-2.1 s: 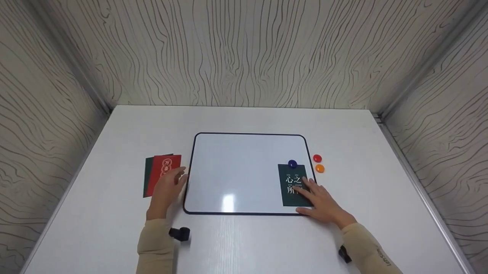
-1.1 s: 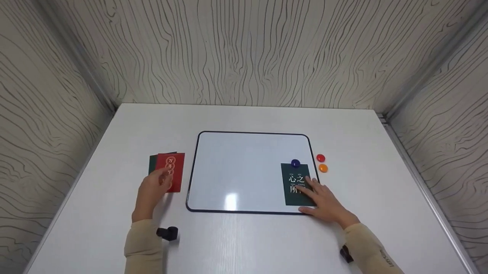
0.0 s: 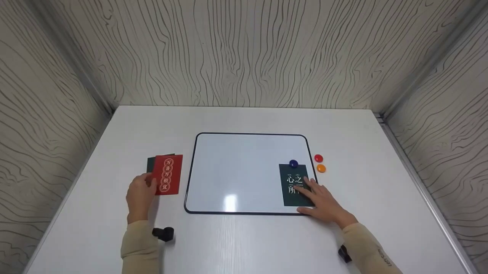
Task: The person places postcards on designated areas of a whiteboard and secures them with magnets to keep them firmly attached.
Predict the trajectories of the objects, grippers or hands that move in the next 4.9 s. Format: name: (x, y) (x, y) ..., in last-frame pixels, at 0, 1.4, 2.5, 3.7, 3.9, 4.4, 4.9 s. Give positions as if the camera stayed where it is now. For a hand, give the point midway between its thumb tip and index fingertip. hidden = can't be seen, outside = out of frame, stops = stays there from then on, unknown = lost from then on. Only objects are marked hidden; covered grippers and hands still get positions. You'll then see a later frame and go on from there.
red postcard: (166, 174) (167, 174) (165, 173) (173, 170) (176, 171) (182, 170) (191, 171)
left hand: (159, 184) (162, 191) (159, 186) (167, 184) (169, 185) (177, 184) (185, 184)

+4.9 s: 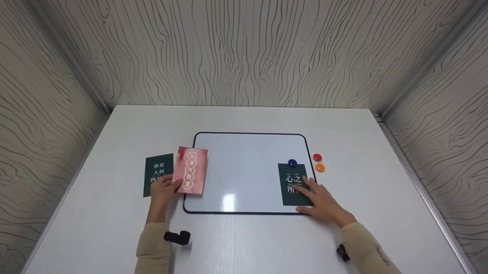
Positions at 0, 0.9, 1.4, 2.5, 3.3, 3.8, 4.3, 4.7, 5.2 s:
red postcard: (190, 170) (198, 169) (203, 169) (212, 170) (217, 170) (223, 171) (231, 174) (236, 176) (240, 177)
left hand: (184, 184) (192, 183) (197, 182) (205, 183) (211, 184) (217, 184) (226, 187) (230, 188) (234, 190)

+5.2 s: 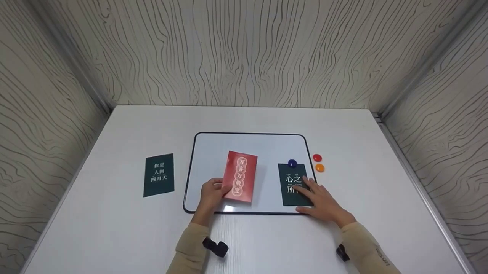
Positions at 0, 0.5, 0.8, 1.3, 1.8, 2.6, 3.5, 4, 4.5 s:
red postcard: (240, 177) (245, 178) (246, 179) (249, 180) (249, 180) (252, 181) (252, 182) stops
left hand: (234, 190) (239, 191) (241, 192) (244, 194) (244, 193) (246, 194) (248, 195) (248, 196) (252, 198)

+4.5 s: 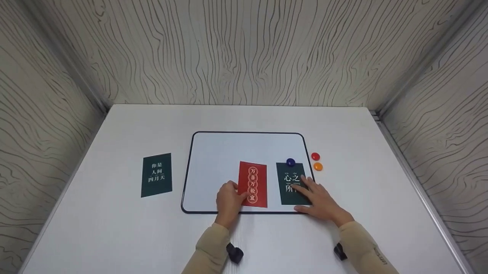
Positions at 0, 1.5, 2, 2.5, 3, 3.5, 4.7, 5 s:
left hand: (250, 197) (255, 198) (255, 199) (261, 200) (268, 206) (269, 208) stops

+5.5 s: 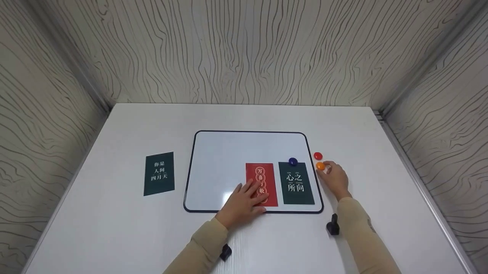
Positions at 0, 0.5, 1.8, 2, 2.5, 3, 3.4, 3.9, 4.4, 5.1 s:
orange round magnet: (320, 166) (321, 166) (320, 166) (318, 165) (309, 166) (303, 165) (298, 165) (290, 164) (284, 165) (276, 165)
right hand: (327, 173) (327, 173) (326, 173) (324, 172) (315, 173) (309, 172) (303, 172) (295, 172) (289, 172) (282, 172)

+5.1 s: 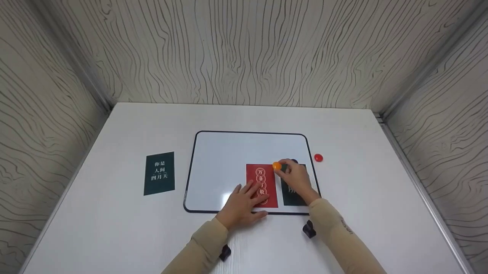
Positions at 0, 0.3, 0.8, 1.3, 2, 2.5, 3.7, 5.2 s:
orange round magnet: (277, 166) (273, 166) (269, 166) (266, 164) (265, 162) (261, 162) stops
left hand: (274, 210) (274, 210) (274, 210) (274, 210) (274, 210) (275, 209) (275, 204) (265, 202)
right hand: (282, 173) (278, 174) (274, 174) (271, 172) (270, 168) (268, 168) (267, 171) (284, 191)

